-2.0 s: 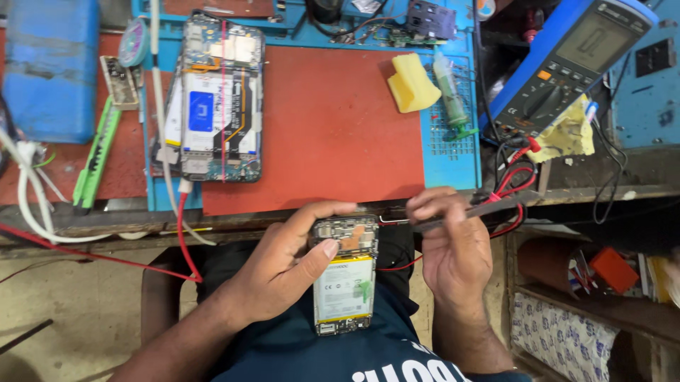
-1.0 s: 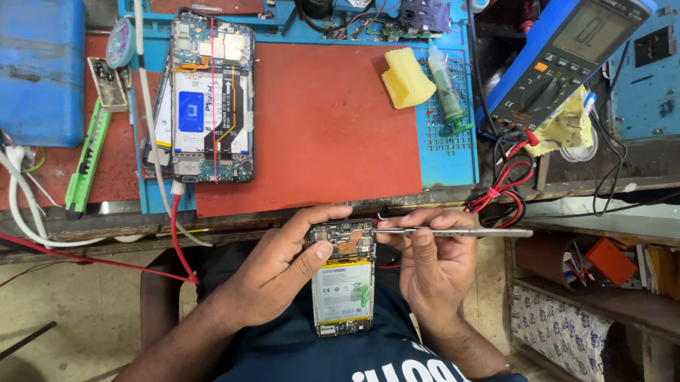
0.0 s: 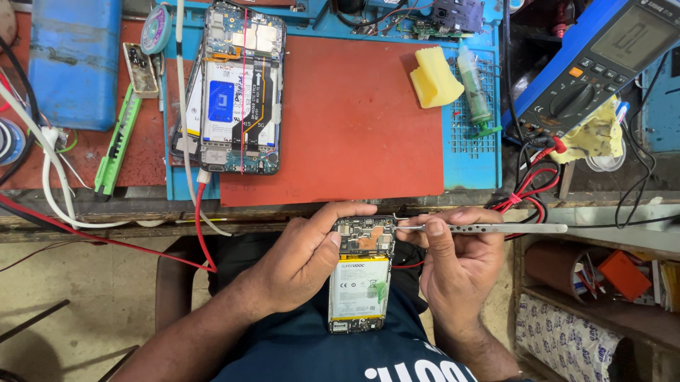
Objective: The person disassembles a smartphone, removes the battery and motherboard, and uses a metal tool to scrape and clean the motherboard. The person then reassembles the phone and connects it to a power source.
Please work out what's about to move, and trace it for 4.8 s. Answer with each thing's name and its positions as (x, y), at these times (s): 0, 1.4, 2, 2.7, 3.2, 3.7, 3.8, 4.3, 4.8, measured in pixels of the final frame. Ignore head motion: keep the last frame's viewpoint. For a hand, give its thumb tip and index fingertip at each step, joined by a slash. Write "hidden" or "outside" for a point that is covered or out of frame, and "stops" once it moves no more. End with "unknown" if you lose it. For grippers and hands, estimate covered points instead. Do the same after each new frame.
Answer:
opened smartphone with yellow-edged battery and green sticker: (361, 274) (360, 268) (361, 264) (360, 268) (365, 264) (356, 255) stops
metal tweezers: (482, 228) (420, 219) (429, 216) (423, 226) (431, 225) (423, 227) stops
left hand: (339, 238)/(369, 208) (367, 241)/(369, 215) (346, 252)/(361, 203) (348, 245)/(359, 207) (350, 246)/(364, 206) (362, 247)/(364, 207) (362, 245)/(362, 208) stops
right hand: (437, 224)/(457, 215) (382, 230)/(380, 225) (393, 225)/(390, 220) (389, 231)/(384, 223) (395, 228)/(388, 219) (383, 227)/(379, 217) (384, 228)/(380, 217) (378, 230)/(377, 216) (389, 231)/(379, 215)

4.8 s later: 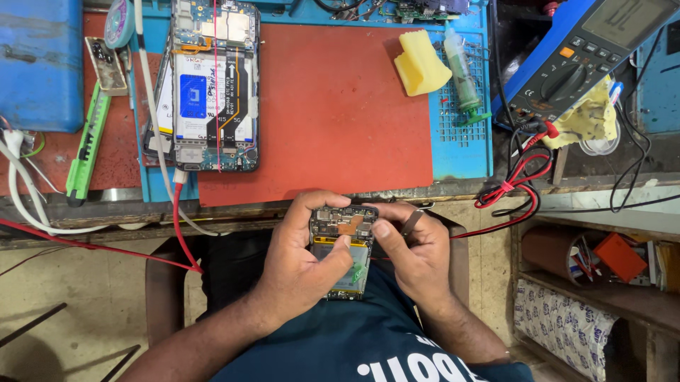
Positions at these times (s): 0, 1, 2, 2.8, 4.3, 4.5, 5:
opened smartphone with yellow-edged battery and green sticker: (343, 253) (345, 251) (352, 253) (329, 242) (346, 248) (339, 257) (338, 259)
metal tweezers: (410, 223) (430, 237) (410, 227) (403, 247) (407, 223) (399, 232) (393, 231)
left hand: (347, 241)/(345, 202) (372, 253)/(346, 202) (361, 253)/(358, 206) (342, 217)/(316, 180) (337, 256)/(343, 218) (338, 247)/(342, 231) (338, 240)/(344, 226)
right hand: (380, 227)/(370, 211) (389, 239)/(391, 237) (376, 241)/(378, 230) (370, 254)/(361, 245) (372, 231)/(367, 227) (361, 243)/(364, 240) (362, 242)/(355, 230)

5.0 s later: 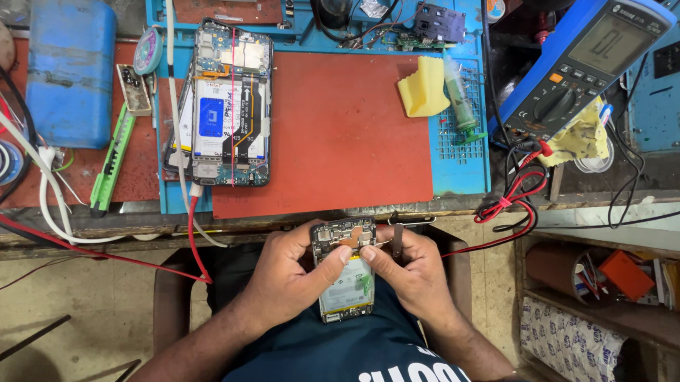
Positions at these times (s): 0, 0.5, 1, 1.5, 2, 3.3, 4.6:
opened smartphone with yellow-edged battery and green sticker: (344, 270) (334, 281) (337, 285) (338, 284) (340, 288) (347, 278) (347, 279)
metal tweezers: (397, 242) (393, 147) (456, 238) (430, 247) (433, 249) (412, 297) (409, 303)
left hand: (345, 251)/(350, 237) (331, 248)/(339, 239) (337, 247)/(337, 224) (337, 245)/(345, 220) (336, 239)/(356, 224) (343, 229)/(343, 220) (345, 235)/(343, 223)
right hand: (368, 253)/(361, 241) (411, 160)/(400, 139) (492, 216)/(446, 230) (415, 259)/(423, 246) (400, 251)/(411, 245) (370, 267)/(381, 271) (370, 274)/(382, 276)

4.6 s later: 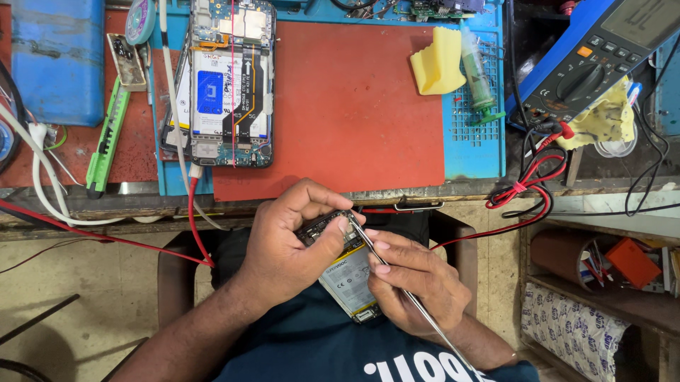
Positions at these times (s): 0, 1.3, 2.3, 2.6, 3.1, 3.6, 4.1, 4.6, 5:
metal tweezers: (409, 294) (438, 270) (445, 261) (441, 268) (438, 263) (442, 263) (440, 269) (439, 265) (439, 258)
left hand: (343, 222)/(342, 210) (349, 231)/(344, 216) (352, 226)/(346, 213) (349, 222)/(345, 211) (350, 224)/(346, 212) (349, 232)/(342, 215) stops
right hand: (369, 263)/(381, 266) (392, 257)/(412, 249) (404, 249)/(421, 246) (397, 251)/(418, 249) (398, 249)/(418, 248) (397, 249)/(417, 245) (396, 253)/(416, 249) (394, 252)/(413, 248) (395, 248)/(414, 243)

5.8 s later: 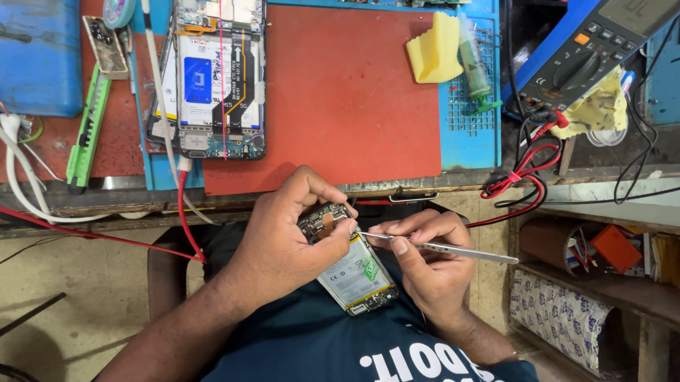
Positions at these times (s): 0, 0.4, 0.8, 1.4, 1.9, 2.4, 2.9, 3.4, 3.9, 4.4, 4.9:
opened smartphone with yellow-edged battery and green sticker: (347, 260) (348, 258) (361, 246) (346, 240) (335, 251) (316, 293) (333, 288) (340, 240) (125, 381) (199, 270) (270, 202)
metal tweezers: (439, 247) (439, 249) (422, 237) (413, 212) (432, 123) stops
left hand: (350, 229)/(334, 203) (351, 228)/(335, 202) (345, 241)/(349, 191) (342, 233)/(349, 207) (325, 222)/(340, 200) (333, 229)/(351, 207) (337, 226)/(352, 209) (313, 205)/(329, 178) (215, 301)/(227, 279) (127, 271)/(121, 249) (117, 179)/(60, 158)
right hand: (399, 242)/(417, 238) (402, 240)/(419, 235) (380, 252)/(375, 242) (377, 229)/(374, 219) (409, 161)/(418, 135) (366, 219)/(362, 209) (364, 208)/(358, 212) (335, 265)/(371, 204) (304, 310)/(272, 266) (296, 241)/(295, 211) (317, 166)/(338, 122)

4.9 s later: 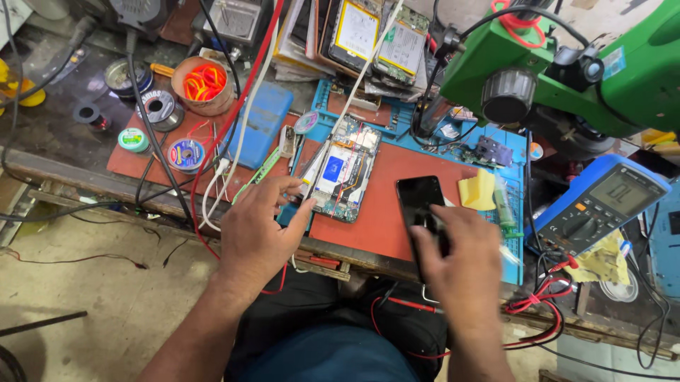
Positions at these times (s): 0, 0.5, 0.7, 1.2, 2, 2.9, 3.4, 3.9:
opened smartphone with yellow-edged battery and green sticker: (426, 221) (429, 219) (429, 219) (429, 219) (429, 219) (451, 214) (471, 207) (399, 266)
opened smartphone with blue sticker and pink rubber band: (345, 170) (352, 169) (349, 169) (360, 164) (384, 20) (396, 45) stops
red charging cable with white plug: (276, 292) (276, 292) (276, 292) (276, 292) (276, 292) (286, 278) (304, 310) (291, 259)
left hand: (312, 203)/(296, 183) (277, 172)/(280, 165) (279, 180)/(289, 169) (270, 186)/(270, 155) (282, 196)/(280, 157) (324, 207)/(313, 184) (335, 268)/(337, 257) (370, 266)/(395, 260)
right hand: (415, 232)/(436, 209) (305, 208)/(330, 172) (320, 203)/(346, 164) (349, 195)/(363, 164) (357, 38)/(385, 22) (415, 257)/(454, 226) (473, 261)/(472, 234) (429, 290)/(424, 264)

